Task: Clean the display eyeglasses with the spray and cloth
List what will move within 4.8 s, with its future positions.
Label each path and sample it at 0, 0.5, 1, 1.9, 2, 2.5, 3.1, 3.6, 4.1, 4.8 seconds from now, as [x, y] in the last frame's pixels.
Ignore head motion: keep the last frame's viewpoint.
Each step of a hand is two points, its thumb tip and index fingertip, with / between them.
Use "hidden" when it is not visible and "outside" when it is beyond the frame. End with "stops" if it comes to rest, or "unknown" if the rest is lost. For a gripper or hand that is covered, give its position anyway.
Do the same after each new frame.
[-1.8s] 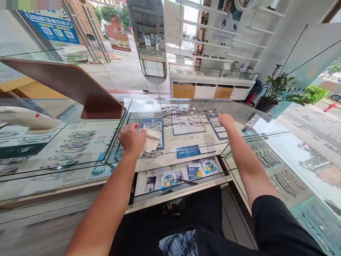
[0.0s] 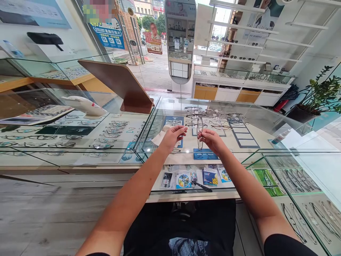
thin-framed eyeglasses: [199, 133] [204, 131] [198, 131] [328, 115] outside outside [224, 116] [199, 130] [194, 134] [203, 131]
small white spray bottle: hidden hidden hidden [288, 135] [288, 135] [274, 128] [200, 126] [183, 124] [186, 131] [191, 133]
left hand: [188, 127]/[185, 129] [172, 120]/[180, 122] [198, 137]/[193, 140] [266, 138]/[259, 132] [274, 137]/[268, 129] [272, 133]/[270, 130] [193, 103]/[196, 130] [187, 118]/[184, 133] [189, 120]/[186, 135] [190, 126]/[186, 138]
right hand: [201, 133]/[201, 137] [205, 132]/[205, 134] [202, 136]/[202, 137] [329, 118]/[320, 122] outside/[335, 121] outside [228, 115]/[230, 118] [199, 129]/[201, 131] [195, 134]/[197, 136] [203, 129]/[205, 131]

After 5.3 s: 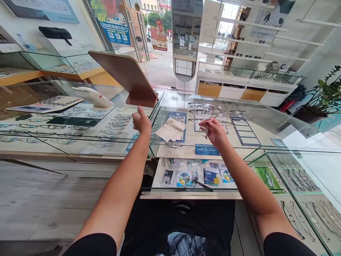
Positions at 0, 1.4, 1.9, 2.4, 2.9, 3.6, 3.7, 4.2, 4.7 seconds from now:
beige cleaning cloth: [171, 130] [175, 130] [188, 127] [194, 126] [194, 131] [197, 132] [198, 131] [202, 131] [203, 127]
left hand: [137, 107]/[144, 113] [176, 124]/[173, 122] [187, 116]/[185, 116] [190, 119]/[186, 117] [190, 123]/[191, 121] [198, 121]/[191, 124] [198, 120]/[191, 123] [206, 125]/[198, 129] [207, 129]/[203, 132]

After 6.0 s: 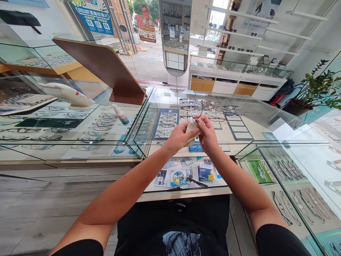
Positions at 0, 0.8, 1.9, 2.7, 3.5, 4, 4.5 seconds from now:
left hand: [203, 130]/[199, 129] [206, 135]/[202, 127] [203, 133]/[197, 130] [204, 131]/[198, 128] [199, 131]/[198, 132] [198, 123]/[196, 126] [200, 129]/[197, 128]
right hand: [198, 119]/[199, 122] [206, 116]/[196, 121] [197, 119]/[194, 120] stops

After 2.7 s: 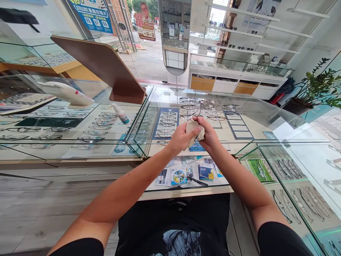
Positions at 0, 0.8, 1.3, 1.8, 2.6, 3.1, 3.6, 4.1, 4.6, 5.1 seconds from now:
thin-framed eyeglasses: [197, 119] [198, 121] [196, 119] [196, 118] [197, 120] [197, 120] [195, 123] [190, 124] [188, 130] [188, 125]
beige cleaning cloth: [195, 132] [194, 133] [194, 132] [194, 132] [193, 133] [187, 124] [184, 124] [183, 123] [182, 123] [185, 122]
left hand: [205, 130]/[199, 127] [199, 130]/[198, 131] [198, 122]/[197, 125] [200, 128]/[197, 127] [194, 120]/[195, 128] [184, 113]/[189, 119] [181, 110]/[185, 116] [188, 116]/[189, 120] [188, 115]/[186, 119] [190, 121]/[188, 117]
right hand: [197, 117]/[195, 120] [198, 117]/[197, 120] [196, 119]/[193, 121] [196, 118]/[193, 120] [198, 118]/[196, 120] [197, 120]/[194, 123] [194, 121]/[192, 126] [193, 122]/[191, 128] [186, 129]/[182, 131] [190, 126]/[188, 128]

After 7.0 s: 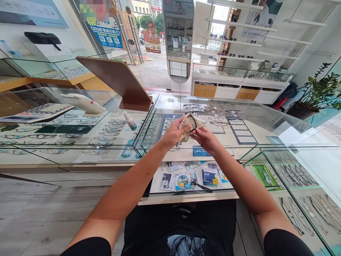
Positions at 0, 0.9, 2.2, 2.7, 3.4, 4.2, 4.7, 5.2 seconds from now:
thin-framed eyeglasses: [192, 128] [194, 126] [211, 121] [210, 75] [206, 79] [206, 77] [209, 75] [208, 76]
beige cleaning cloth: [190, 127] [167, 132] hidden [164, 136] stops
left hand: [194, 126]/[192, 123] [170, 115]/[170, 118] [204, 127]/[198, 106] [201, 95]/[174, 42] [199, 95]/[173, 57] [196, 93]/[181, 57] [201, 88]/[182, 58] [201, 89]/[183, 59]
right hand: [196, 129]/[194, 132] [197, 127]/[195, 133] [210, 118]/[210, 126] [300, 68]/[271, 92] [221, 101]/[241, 68] [225, 97]/[234, 70] [225, 95]/[232, 72] [226, 96]/[231, 73]

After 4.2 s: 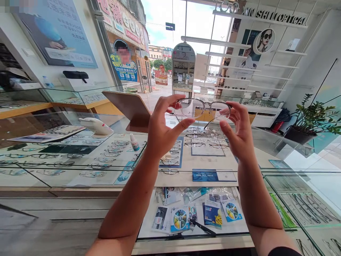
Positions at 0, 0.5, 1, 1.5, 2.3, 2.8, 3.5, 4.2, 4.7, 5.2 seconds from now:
left hand: [196, 121]/[185, 96] [200, 117]/[186, 98] [199, 118]/[186, 98] [194, 116]/[183, 96] [196, 119]/[186, 105] [196, 120]/[182, 101] [201, 120]/[183, 103] [200, 120]/[182, 102] [192, 118]/[179, 99] [193, 120]/[179, 100]
right hand: [220, 123]/[225, 104] [220, 122]/[224, 104] [221, 122]/[223, 105] [222, 121]/[233, 100] [222, 121]/[231, 102] [221, 122]/[228, 101] [220, 123]/[224, 104] [220, 123]/[222, 104] [220, 122]/[228, 102] [220, 124]/[233, 102]

